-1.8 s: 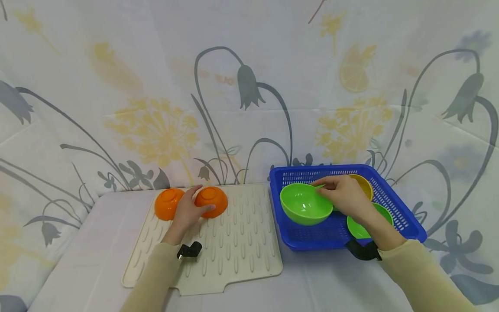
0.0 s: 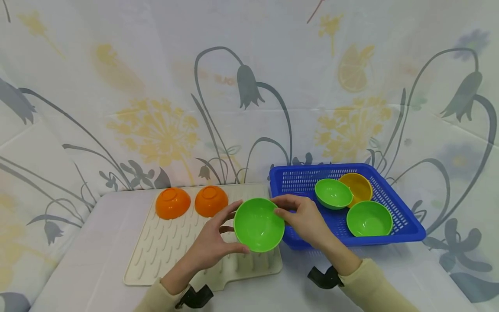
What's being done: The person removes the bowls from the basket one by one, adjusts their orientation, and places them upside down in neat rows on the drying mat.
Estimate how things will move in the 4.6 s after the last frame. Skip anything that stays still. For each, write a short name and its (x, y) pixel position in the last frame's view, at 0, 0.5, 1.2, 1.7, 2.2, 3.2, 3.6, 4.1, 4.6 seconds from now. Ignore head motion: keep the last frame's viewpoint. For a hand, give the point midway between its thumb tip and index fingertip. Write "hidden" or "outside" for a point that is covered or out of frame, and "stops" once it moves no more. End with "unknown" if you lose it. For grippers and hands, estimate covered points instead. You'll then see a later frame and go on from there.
green plastic bowl: (259, 225) (255, 227) (249, 225) (249, 228) (248, 227) (241, 225) (235, 223) (233, 219) (241, 204)
left hand: (250, 223) (243, 225) (241, 229) (245, 238) (240, 224) (237, 226) (232, 224) (230, 219) (240, 205)
right hand: (274, 205) (273, 210) (267, 213) (261, 215) (263, 215) (259, 217) (249, 219) (244, 215) (255, 204)

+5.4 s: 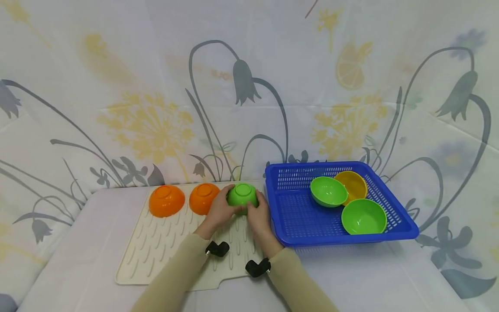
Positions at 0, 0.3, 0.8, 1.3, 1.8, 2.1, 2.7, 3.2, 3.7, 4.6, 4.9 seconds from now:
right hand: (255, 195) (256, 194) (251, 192) (246, 182) (276, 166) (307, 151) (330, 162) (333, 176) (335, 185) stops

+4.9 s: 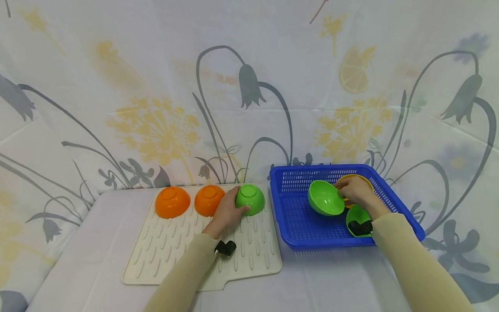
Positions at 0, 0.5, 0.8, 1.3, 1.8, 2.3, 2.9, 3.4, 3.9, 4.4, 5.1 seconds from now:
green plastic bowl: (327, 198) (320, 190) (313, 190) (303, 193) (295, 203) (288, 214) (275, 223) (266, 229) (262, 228) (257, 227) (248, 224)
left hand: (247, 196) (247, 196) (247, 196) (247, 196) (247, 194) (245, 189) (261, 222) (258, 226) (250, 226) (245, 229) (238, 231)
right hand: (338, 191) (333, 182) (326, 180) (317, 182) (309, 189) (300, 195) (291, 203) (284, 211) (281, 210) (277, 215) (271, 219)

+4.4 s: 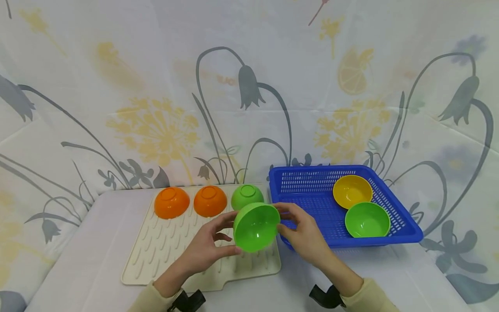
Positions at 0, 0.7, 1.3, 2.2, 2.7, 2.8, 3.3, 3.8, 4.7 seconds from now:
green plastic bowl: (257, 227) (248, 225) (249, 230) (239, 238) (232, 241) (228, 241) (211, 239) (191, 237) (162, 238)
left hand: (244, 229) (237, 232) (237, 236) (231, 235) (225, 240) (222, 241) (207, 235) (187, 234) (160, 235)
right hand: (276, 215) (270, 219) (261, 224) (256, 231) (243, 235) (240, 236) (222, 234) (204, 232) (178, 241)

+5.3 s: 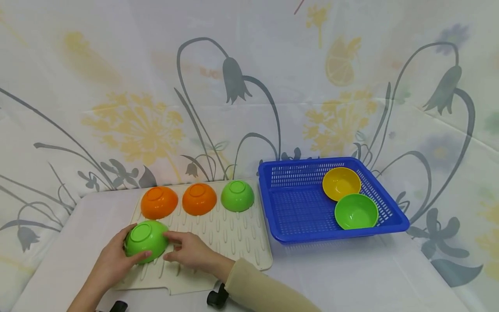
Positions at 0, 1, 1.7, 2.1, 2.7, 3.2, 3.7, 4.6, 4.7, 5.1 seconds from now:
green plastic bowl: (356, 212) (356, 212) (356, 212) (356, 212) (356, 212) (347, 206) (339, 193) (313, 195) (309, 197) (293, 206)
left hand: (148, 237) (148, 238) (148, 237) (148, 237) (148, 237) (148, 238) (148, 237) (149, 233) (149, 230) (156, 218)
right hand: (166, 244) (205, 204) (307, 160) (341, 175) (350, 197) (351, 193) (348, 178) (321, 179) (317, 180) (301, 187)

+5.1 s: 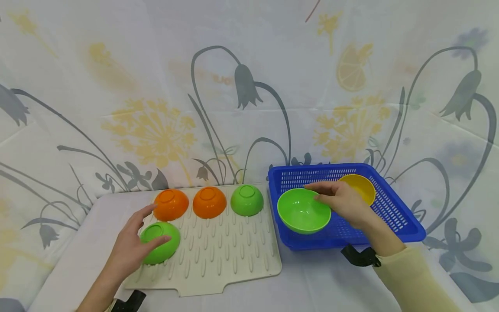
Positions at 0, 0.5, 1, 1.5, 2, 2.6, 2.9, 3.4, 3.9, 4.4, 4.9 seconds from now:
green plastic bowl: (304, 211) (276, 222) (254, 232) (247, 236) (247, 237) (243, 234) (243, 233) (243, 237) (241, 241) (236, 241) (225, 241)
left hand: (168, 219) (201, 220) (238, 232) (237, 234) (235, 236) (232, 236) (235, 241) (232, 237) (233, 239) (228, 239) (220, 240)
right hand: (311, 192) (288, 202) (268, 212) (266, 216) (268, 219) (265, 221) (261, 223) (260, 225) (259, 227) (252, 231) (237, 233)

